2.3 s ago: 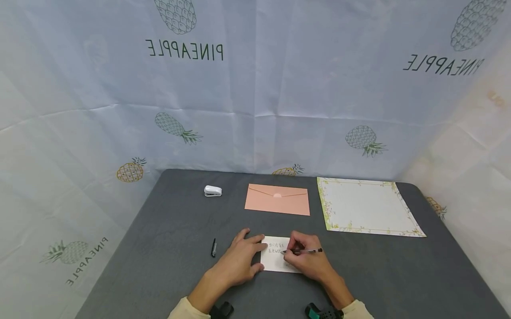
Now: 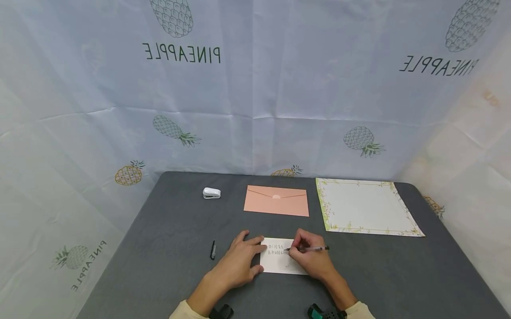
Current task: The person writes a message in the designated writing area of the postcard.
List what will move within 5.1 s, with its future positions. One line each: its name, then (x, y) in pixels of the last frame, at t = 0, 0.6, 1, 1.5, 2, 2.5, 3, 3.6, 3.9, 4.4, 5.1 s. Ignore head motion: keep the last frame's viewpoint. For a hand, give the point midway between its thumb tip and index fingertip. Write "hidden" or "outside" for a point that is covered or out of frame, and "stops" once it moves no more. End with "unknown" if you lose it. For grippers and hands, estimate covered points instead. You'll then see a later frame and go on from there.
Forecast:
black and clear pen: (307, 249) (309, 248) (306, 251) (305, 252) (306, 252) (308, 251) (307, 251) (310, 248) (311, 247) (315, 245) (348, 246)
right hand: (294, 253) (295, 251) (292, 254) (292, 256) (292, 257) (294, 256) (294, 255) (296, 252) (297, 251) (300, 249) (333, 248)

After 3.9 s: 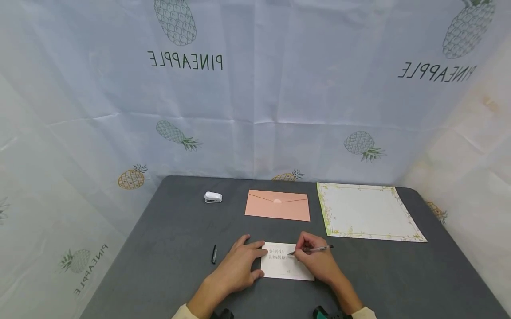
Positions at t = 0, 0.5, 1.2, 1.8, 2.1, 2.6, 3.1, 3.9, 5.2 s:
black and clear pen: (311, 251) (316, 249) (348, 250) (336, 249) (326, 248) (321, 251) (322, 254) (317, 263) (308, 268)
black pen cap: (214, 254) (214, 254) (214, 254) (214, 254) (214, 254) (214, 252) (218, 251) (265, 259) (277, 266)
left hand: (266, 268) (265, 269) (222, 242) (189, 248) (203, 252) (214, 261) (218, 260) (265, 267) (280, 274)
right hand: (298, 254) (301, 253) (333, 251) (322, 251) (311, 251) (305, 254) (307, 258) (303, 264) (294, 269)

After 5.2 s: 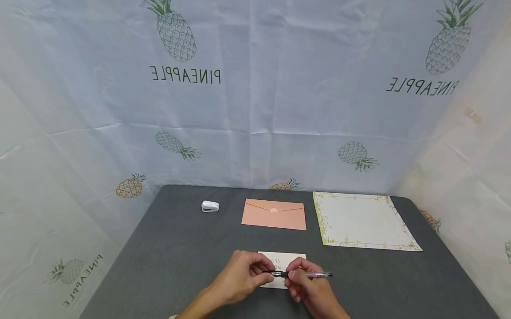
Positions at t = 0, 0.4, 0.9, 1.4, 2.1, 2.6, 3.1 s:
black and clear pen: (303, 275) (300, 279) (298, 281) (287, 275) (283, 284) (301, 280) hidden
black pen cap: (272, 273) (273, 275) (271, 277) (268, 261) (282, 257) (295, 251) hidden
left hand: (275, 281) (274, 283) (273, 285) (270, 266) (284, 254) (268, 258) unknown
right hand: (289, 276) (285, 282) (283, 283) (291, 282) (283, 286) (301, 280) unknown

